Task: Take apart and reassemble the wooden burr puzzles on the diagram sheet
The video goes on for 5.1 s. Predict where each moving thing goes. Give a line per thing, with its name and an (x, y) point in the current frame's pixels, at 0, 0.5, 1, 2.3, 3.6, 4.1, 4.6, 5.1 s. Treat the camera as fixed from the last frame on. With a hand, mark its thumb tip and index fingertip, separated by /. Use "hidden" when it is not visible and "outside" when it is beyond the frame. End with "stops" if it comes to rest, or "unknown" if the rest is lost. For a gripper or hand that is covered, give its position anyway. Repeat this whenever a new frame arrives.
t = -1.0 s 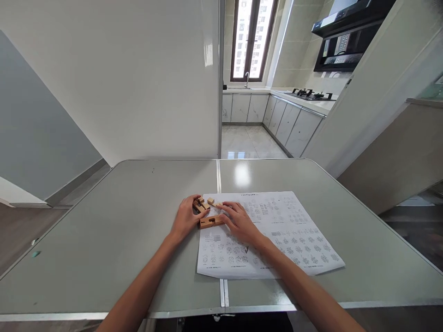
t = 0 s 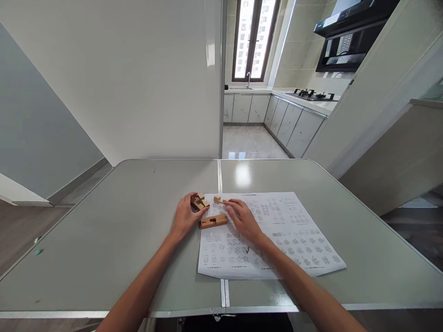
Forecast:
light wooden notched block: (196, 203) (201, 205) hidden (199, 197) (209, 198) (216, 197) (222, 201) (222, 202)
left hand: (207, 207)/(199, 195) (213, 212)/(206, 198) (203, 196)/(202, 191) (208, 199)/(208, 197) (208, 198)/(211, 206) (216, 204)/(222, 203) (222, 211)/(223, 216) (221, 210)/(221, 218)
right hand: (229, 208)/(222, 203) (232, 207)/(228, 204) (232, 204)/(234, 208) (233, 204)/(228, 201) (231, 208)/(227, 202) (231, 206)/(227, 203) (228, 215)/(228, 212) (228, 216)/(225, 214)

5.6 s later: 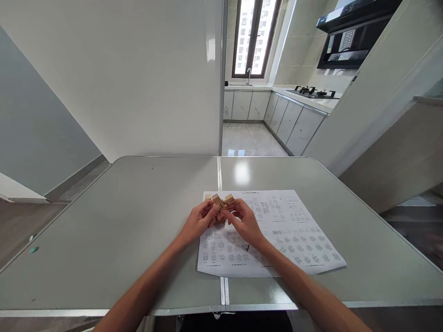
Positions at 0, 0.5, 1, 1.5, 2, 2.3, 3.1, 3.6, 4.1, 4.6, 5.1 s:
light wooden notched block: (219, 202) (210, 199) (198, 191) (207, 197) (207, 198) (205, 197) (210, 205) (214, 208) (215, 209) (216, 212) (218, 208)
light wooden notched block: (226, 201) (217, 199) (203, 191) (211, 195) (210, 196) (209, 198) (209, 197) (215, 202) (218, 205) stops
light wooden notched block: (209, 202) (209, 202) (209, 202) (217, 205) (232, 198) (232, 201) (225, 201) (223, 209) (221, 212) (220, 215) (221, 211)
left hand: (220, 206)/(218, 215) (214, 201)/(210, 209) (199, 192)/(203, 194) (208, 197)/(215, 198) (208, 195)/(209, 202) (206, 194)/(205, 197) (207, 195)/(211, 196) (212, 200)/(213, 200) (213, 203)/(215, 202) (215, 205)/(217, 202) (225, 222)/(222, 198)
right hand: (224, 211)/(227, 208) (221, 215)/(226, 207) (226, 209)/(225, 208) (220, 216)/(213, 209) (232, 205)/(230, 203) (237, 202)/(234, 198) (232, 204)/(226, 202) (228, 211)/(225, 207) (227, 214)/(224, 210) (226, 215)/(222, 211) (229, 212)/(225, 207)

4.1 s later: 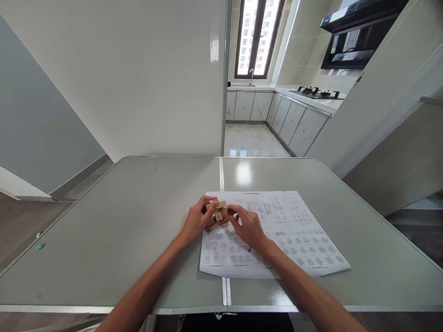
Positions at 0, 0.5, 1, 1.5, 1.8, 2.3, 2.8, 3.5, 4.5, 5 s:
light wooden notched block: (218, 209) (219, 212) (221, 208) (220, 210) (222, 209) (225, 209) (268, 191) (281, 193) stops
light wooden notched block: (221, 206) (219, 208) (221, 206) (221, 207) (222, 207) (225, 206) (268, 189) (282, 193) stops
light wooden notched block: (224, 212) (223, 215) (224, 211) (223, 211) (225, 211) (227, 210) (268, 192) (281, 194) stops
brown notched wooden slat: (217, 217) (217, 217) (217, 217) (217, 217) (217, 217) (217, 217) (217, 217) (217, 217) (220, 213) (231, 201)
brown slotted wooden slat: (217, 218) (217, 218) (217, 218) (217, 218) (217, 218) (217, 218) (217, 218) (217, 218) (219, 216) (229, 205)
left hand: (216, 203)/(217, 202) (217, 206)/(219, 203) (227, 222)/(224, 199) (228, 223)/(226, 201) (227, 222)/(226, 200) (227, 220)/(224, 196) (213, 201)/(211, 196) (210, 199)/(210, 199) (212, 200)/(212, 201) (221, 213)/(214, 220)
right hand: (229, 215)/(227, 210) (229, 215)/(225, 211) (231, 212)/(227, 207) (232, 212)/(227, 206) (232, 207)/(227, 209) (235, 202)/(231, 214) (265, 189)/(264, 193) (272, 187)/(269, 192) (224, 216)/(220, 213) (233, 204)/(233, 204)

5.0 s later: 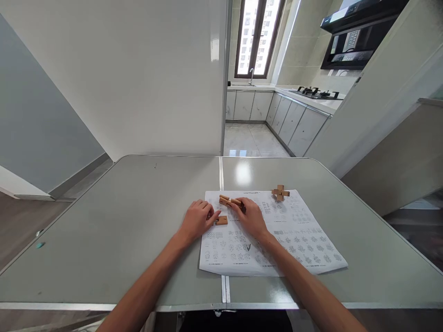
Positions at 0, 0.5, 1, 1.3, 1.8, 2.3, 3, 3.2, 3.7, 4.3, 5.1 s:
brown notched wooden slat: (217, 220) (216, 219) (210, 193) (214, 194) (212, 195) (214, 201) (227, 222) (223, 227) stops
brown notched wooden slat: (230, 200) (235, 194) (234, 192) (226, 198) (232, 195) (233, 196) (229, 199) (227, 200) (229, 197) (232, 195) (221, 200)
brown slotted wooden slat: (228, 204) (230, 207) (230, 207) (230, 207) (230, 207) (230, 207) (230, 207) (226, 209) (225, 215) (220, 210) (211, 194)
left hand: (220, 212)/(213, 218) (215, 203)/(208, 216) (210, 195)/(213, 199) (215, 200)/(217, 195) (213, 197)/(214, 197) (214, 200)/(213, 204) (226, 220)/(224, 221) (221, 212)/(221, 207) (222, 215)/(221, 211) (219, 210)/(214, 214) (210, 199)/(214, 195)
right hand: (232, 203)/(232, 203) (240, 196)/(237, 200) (239, 197)/(236, 199) (233, 203)/(230, 204) (237, 198)/(236, 200) (239, 197)/(238, 201) (236, 199)/(234, 202) (235, 199)/(233, 201) (236, 196)/(233, 199) (240, 194)/(236, 198) (229, 202)/(223, 201)

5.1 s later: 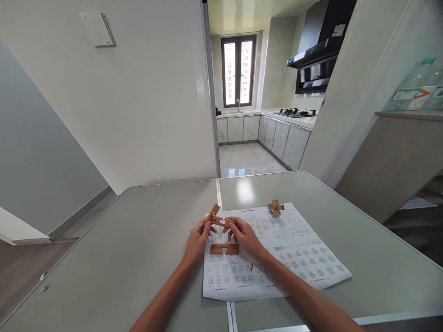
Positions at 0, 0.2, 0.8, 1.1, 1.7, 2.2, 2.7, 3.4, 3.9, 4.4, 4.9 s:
brown slotted wooden slat: (211, 216) (212, 217) (214, 219) (214, 219) (216, 221) stops
left hand: (211, 222)/(215, 217) (214, 223)/(216, 216) (215, 227)/(215, 216) (216, 227)/(216, 216) (217, 230)/(215, 214) (219, 233)/(219, 214) (220, 233)/(219, 215) (220, 234)/(220, 214) (220, 233)/(221, 215) (220, 234)/(220, 214) (217, 231)/(220, 215)
right hand: (229, 222)/(224, 222) (231, 220)/(226, 220) (231, 220)/(225, 222) (231, 220)/(226, 221) (230, 222)/(224, 223) (229, 223)/(225, 225) (230, 223)/(226, 227) (230, 223)/(226, 227) (231, 223)/(226, 227) (230, 223)/(227, 228) (228, 223)/(227, 233)

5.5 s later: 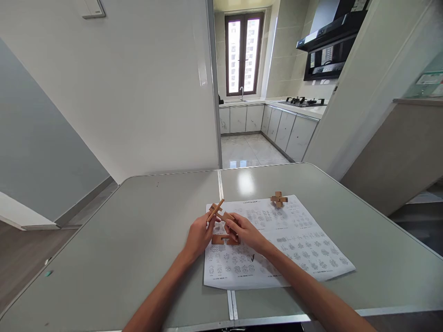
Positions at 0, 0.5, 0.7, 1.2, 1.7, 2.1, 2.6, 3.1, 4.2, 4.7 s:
brown notched wooden slat: (226, 240) (226, 240) (226, 240) (226, 240) (226, 240) (226, 240) (226, 240) (226, 240) (224, 240) (226, 229)
brown notched wooden slat: (223, 216) (222, 212) (222, 212) (221, 212) (221, 214) (220, 212) (221, 213) (221, 213) (212, 207) (212, 206)
brown slotted wooden slat: (216, 210) (224, 213) (224, 214) (225, 215) (225, 215) (223, 213) (225, 214) (226, 215) (214, 208) (214, 207)
left hand: (215, 217)/(219, 220) (220, 222)/(223, 227) (222, 224)/(225, 228) (221, 227)/(226, 222) (221, 227)/(227, 222) (220, 224)/(225, 223) (220, 226)/(227, 221) (219, 226)/(227, 220) (214, 217)/(218, 223) (213, 216)/(217, 220)
right hand: (225, 219)/(226, 226) (225, 219)/(227, 228) (225, 219)/(229, 228) (226, 219)/(227, 227) (226, 219)/(226, 226) (226, 220)/(226, 226) (226, 221)/(224, 226) (225, 221)/(221, 222) (220, 246)/(224, 238) (222, 230)/(224, 234)

